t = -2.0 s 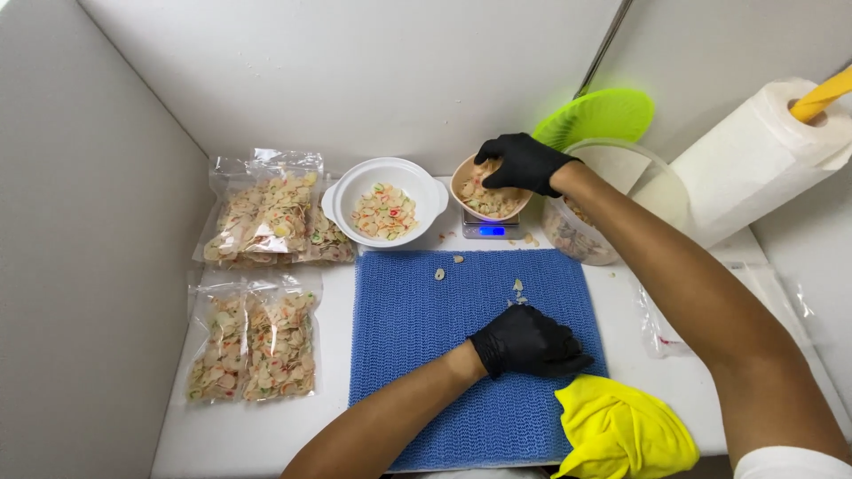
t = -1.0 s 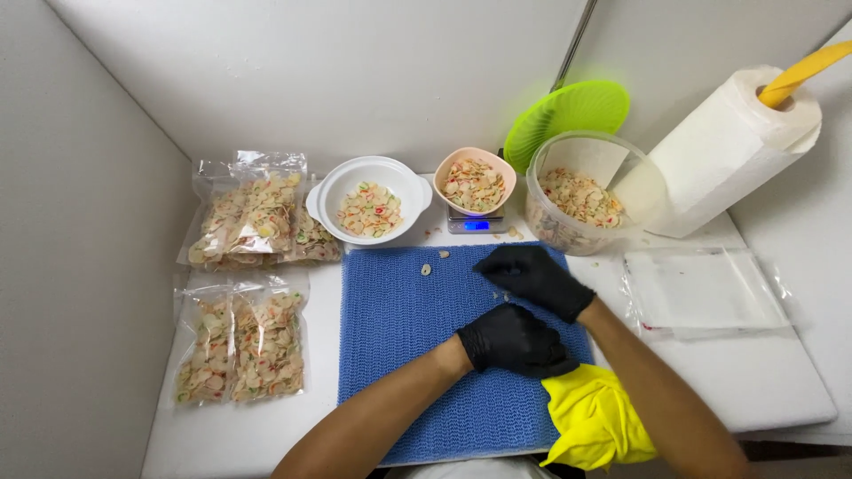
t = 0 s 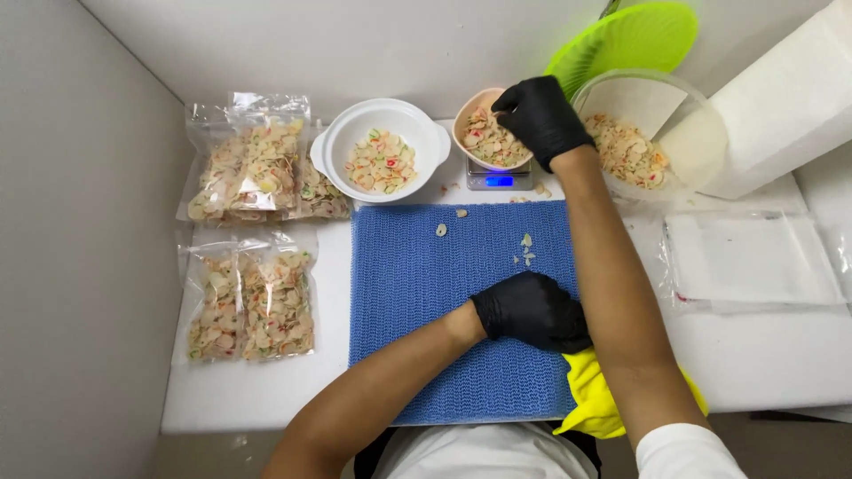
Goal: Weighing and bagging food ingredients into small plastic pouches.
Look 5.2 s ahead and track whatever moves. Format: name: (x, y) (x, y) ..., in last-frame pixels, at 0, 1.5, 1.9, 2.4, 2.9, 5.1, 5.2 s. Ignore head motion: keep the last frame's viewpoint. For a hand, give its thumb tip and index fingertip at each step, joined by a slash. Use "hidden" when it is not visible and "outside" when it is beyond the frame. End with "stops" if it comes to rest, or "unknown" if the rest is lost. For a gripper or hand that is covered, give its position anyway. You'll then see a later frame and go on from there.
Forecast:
left hand: (584, 347)/(581, 330) (589, 333)/(560, 315) (589, 336)/(559, 315) (580, 341)/(553, 320) (580, 338)/(571, 325) (585, 341)/(558, 324) (587, 347)/(558, 322)
right hand: (499, 116)/(493, 108) (526, 71)/(528, 68) (524, 91)/(522, 88) (508, 118)/(502, 109) (512, 87)/(497, 87) unknown

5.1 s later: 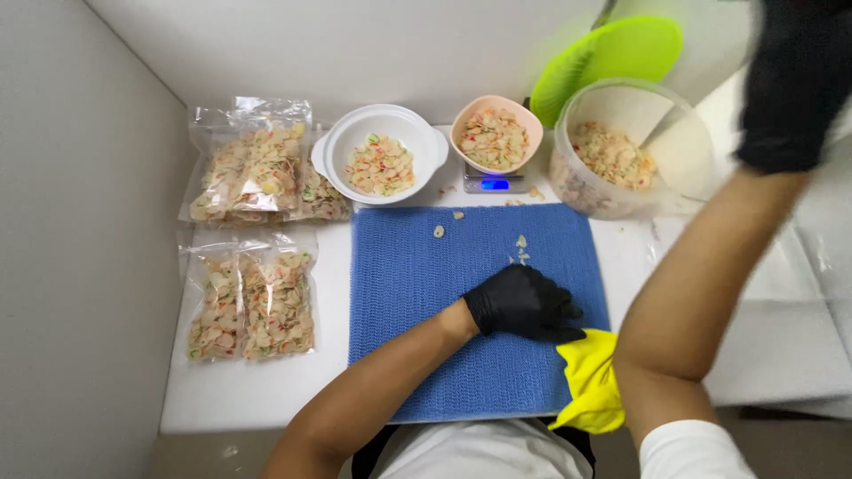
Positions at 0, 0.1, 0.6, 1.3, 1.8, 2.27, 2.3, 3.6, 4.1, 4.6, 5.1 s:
clear plastic zip pouch: hidden hidden hidden hidden (531, 186) (509, 185) (507, 185) (440, 182) (449, 144) (424, 170) (416, 199)
left hand: (582, 332)/(556, 316) (584, 338)/(556, 315) (591, 326)/(576, 316) (587, 276)/(594, 237) (461, 202)/(464, 183) (478, 219)/(471, 207) (480, 220)/(471, 209) (473, 239)/(469, 228) (466, 243)/(460, 219) (460, 238)/(449, 220) (477, 270)/(423, 192)

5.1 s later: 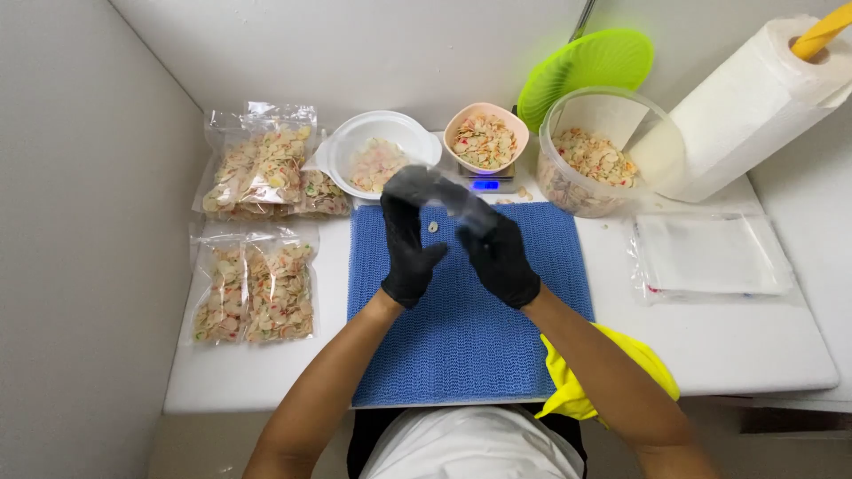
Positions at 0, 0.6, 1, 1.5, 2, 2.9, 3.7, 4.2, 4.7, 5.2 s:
small pink bowl of dried chips: (486, 138) (486, 138) (486, 138) (486, 138) (486, 138) (486, 138) (486, 138) (486, 138) (476, 200) (486, 235)
clear plastic zip pouch: (406, 184) (388, 204) (396, 211) (429, 205) (451, 228) (388, 267) (495, 370) (460, 341) (375, 205) (400, 202)
left hand: (460, 246)/(413, 177) (332, 189)/(359, 151) (343, 188)/(349, 150) (344, 173)/(295, 134) (466, 270)/(466, 188) (356, 178)/(411, 172) (510, 407)/(531, 342) (494, 432)/(543, 356) (384, 167)/(380, 128) (407, 220)/(406, 143)
right hand: (445, 221)/(450, 207) (433, 239)/(427, 221) (414, 267)/(415, 223) (446, 259)/(432, 231) (449, 250)/(437, 236) (471, 208)/(457, 178) (492, 168)/(488, 151) (484, 173)/(485, 165) (500, 232)/(495, 226) (474, 228)/(475, 212)

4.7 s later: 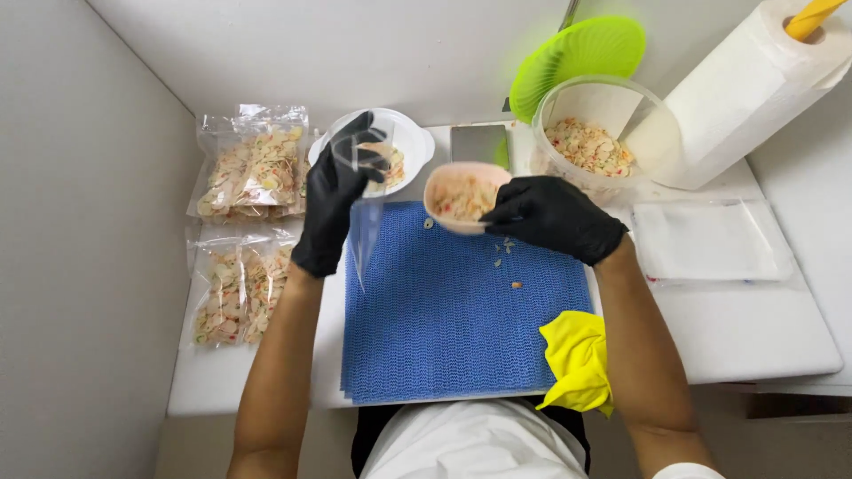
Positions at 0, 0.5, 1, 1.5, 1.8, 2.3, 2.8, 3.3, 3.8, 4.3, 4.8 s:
small pink bowl of dried chips: (467, 197) (479, 232) stops
clear plastic zip pouch: (365, 206) (390, 202) (406, 221) (430, 220) (431, 215) (425, 217) (434, 220) (433, 221) (433, 220) (436, 225) (432, 219)
left hand: (371, 168)/(368, 129) (397, 220)/(395, 143) (438, 229)/(409, 154) (451, 235)/(436, 172) (450, 240)/(441, 174) (440, 239)/(427, 175) (450, 242)/(437, 181) (447, 241)/(438, 180) (446, 242)/(438, 181) (451, 244)/(444, 184) (444, 243)/(435, 182)
right hand: (492, 228)/(488, 222) (466, 226)/(467, 209) (466, 226)/(463, 219) (475, 203)/(475, 195) (471, 188)/(474, 179) (470, 225)/(469, 222) (460, 200)/(455, 191) (472, 217)/(468, 214) (469, 230)/(467, 222) (457, 210)/(452, 197) (462, 222)/(460, 210)

